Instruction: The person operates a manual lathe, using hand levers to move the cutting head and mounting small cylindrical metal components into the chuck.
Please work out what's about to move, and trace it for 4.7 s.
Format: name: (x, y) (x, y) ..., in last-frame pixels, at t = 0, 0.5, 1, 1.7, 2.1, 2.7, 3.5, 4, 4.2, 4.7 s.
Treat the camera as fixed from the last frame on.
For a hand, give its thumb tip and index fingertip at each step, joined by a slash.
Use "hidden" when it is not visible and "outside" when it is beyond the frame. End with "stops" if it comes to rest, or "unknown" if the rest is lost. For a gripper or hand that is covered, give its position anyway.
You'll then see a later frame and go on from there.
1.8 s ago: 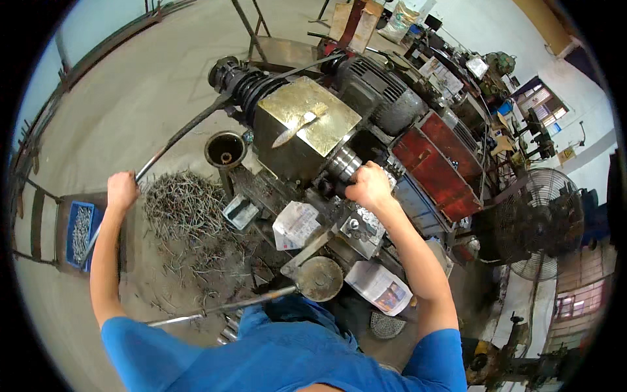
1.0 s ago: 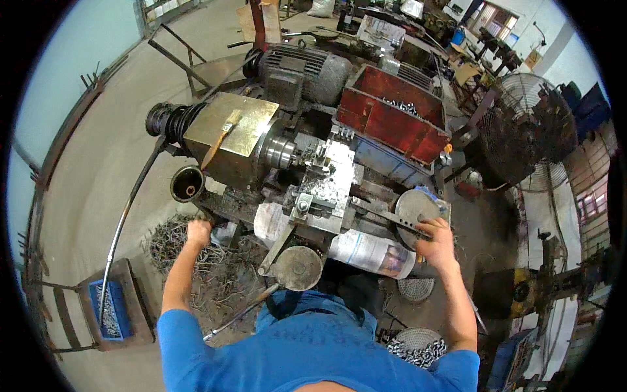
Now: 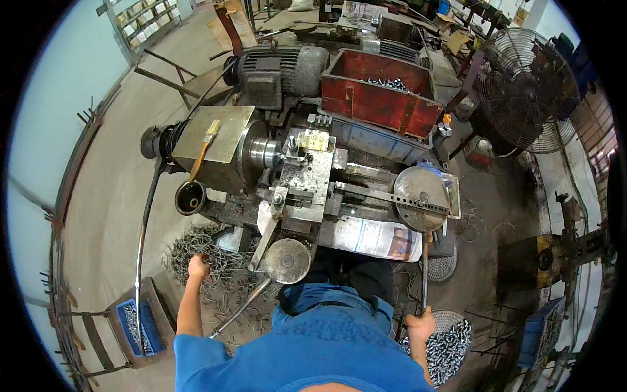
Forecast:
long curved clamping lever: (144, 225) (144, 225) (144, 225) (146, 241) (162, 231) (160, 212) (150, 201) (154, 196) (160, 203) (155, 254)
steel feed lever with large disc: (425, 289) (465, 279) (485, 270) stops
small cylindrical metal part: hidden hidden hidden hidden hidden hidden hidden (424, 333) (438, 314) (340, 239)
left hand: (205, 265)/(205, 258) (218, 243)/(212, 235) (229, 243)/(219, 241) (150, 247)/(145, 253) (174, 255)/(163, 257) (167, 244)/(166, 246) (154, 234)/(157, 233) (156, 234)/(157, 232) (157, 238)/(148, 226) (331, 232)/(344, 249)
right hand: (412, 315)/(421, 311) (463, 289)/(472, 279) (462, 244)/(470, 228) (283, 175)/(284, 166) (287, 175)/(289, 163) (416, 156)/(415, 127) (424, 339)/(428, 337) (424, 334)/(428, 334) (431, 321)/(435, 312) (351, 270)/(337, 248)

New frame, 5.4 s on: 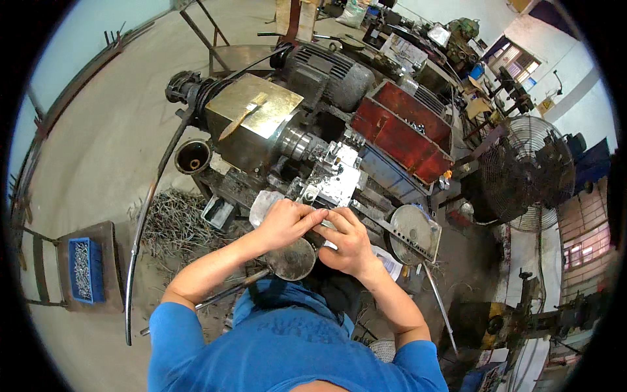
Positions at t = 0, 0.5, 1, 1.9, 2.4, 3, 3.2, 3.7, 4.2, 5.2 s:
long curved clamping lever: (146, 206) (146, 206) (149, 197) (131, 173) (131, 173) (131, 173) (131, 173) (131, 173) (131, 173) (155, 179)
steel feed lever with large disc: (442, 307) (442, 307) (442, 307) (442, 307) (441, 305) (392, 317) (392, 313) (443, 305) (448, 302) (448, 302)
lathe tool carriage: (333, 180) (333, 180) (333, 180) (333, 180) (333, 180) (321, 183) (319, 181) (319, 185) (333, 184) (333, 184)
small cylindrical metal part: (326, 213) (312, 188) (309, 151) stops
left hand: (325, 213)/(309, 226) (277, 180)/(269, 196) (134, 214)/(132, 206) (183, 199)/(179, 189) (197, 213)/(191, 205) (176, 235)/(176, 233) (182, 226)/(182, 226) (210, 212)/(200, 207) (209, 219)/(202, 213) (159, 205)/(146, 208)
right hand: (327, 247)/(318, 226) (320, 212)/(314, 193) (310, 169)/(313, 162) (342, 194)/(336, 173) (432, 299)/(441, 286) (377, 334)/(385, 332) (374, 333)/(383, 331) (439, 303)/(450, 294) (416, 243)/(423, 226) (304, 170)/(307, 164)

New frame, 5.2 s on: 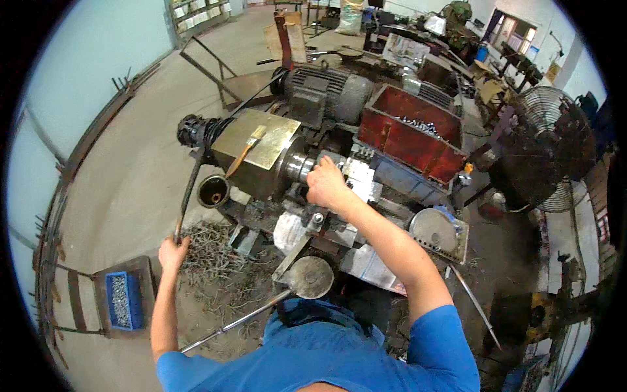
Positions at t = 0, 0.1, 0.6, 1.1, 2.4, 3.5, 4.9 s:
long curved clamping lever: (181, 216) (182, 220) (180, 211) (177, 180) (175, 242) (178, 225) (161, 212)
steel feed lever with large disc: (477, 305) (477, 305) (477, 305) (477, 305) (477, 305) hidden (466, 315)
small cylindrical metal part: hidden hidden hidden hidden (351, 249) (337, 170) (308, 173)
left hand: (187, 239)/(176, 243) (187, 239)/(178, 242) (184, 232)/(183, 234) (173, 218)/(176, 217) (348, 260)/(335, 260) (176, 256)/(171, 245) (214, 254)/(210, 250)
right hand: (316, 191)/(319, 185) (322, 189)/(327, 181) (443, 191)/(444, 170) (424, 366)/(427, 362) (356, 282)/(348, 261) (323, 190)/(325, 184) (459, 322)/(466, 318)

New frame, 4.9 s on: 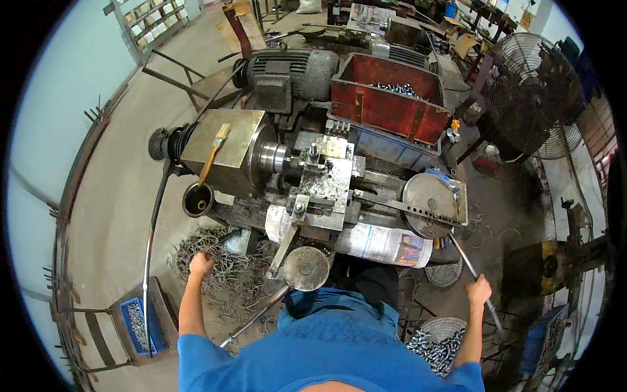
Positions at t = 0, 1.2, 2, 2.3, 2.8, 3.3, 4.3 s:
long curved clamping lever: (153, 230) (153, 230) (153, 230) (165, 242) (170, 224) (178, 223) (178, 223)
steel feed lever with large disc: (477, 279) (487, 266) (484, 288) stops
small cylindrical metal part: (291, 160) (291, 160) (301, 151) (297, 152) (354, 97) hidden hidden
left hand: (214, 260)/(209, 257) (238, 240)/(229, 245) (147, 226)/(145, 225) (172, 251)/(165, 261) (179, 254)/(168, 251) (231, 247)/(230, 238) (220, 244)/(222, 235)
right hand: (472, 286)/(479, 281) (481, 267)/(491, 251) (296, 178)/(298, 165) (296, 178)/(299, 170) (351, 118)/(348, 106) (477, 235)/(481, 218) (440, 317)/(444, 306)

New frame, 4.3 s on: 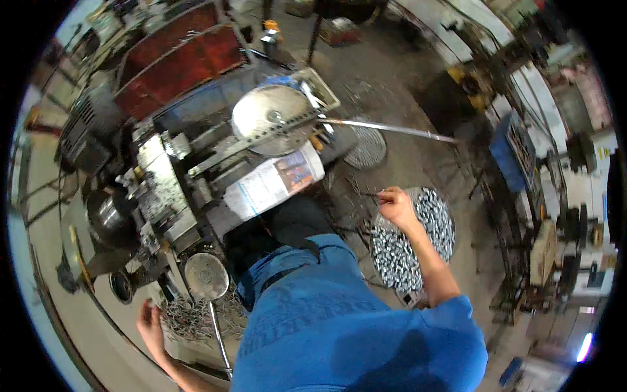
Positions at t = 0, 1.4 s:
small cylindrical metal part: (379, 197) (130, 198)
left hand: (153, 307)/(149, 298) (109, 298)/(111, 291)
right hand: (382, 208)/(379, 195) (150, 207)/(143, 201)

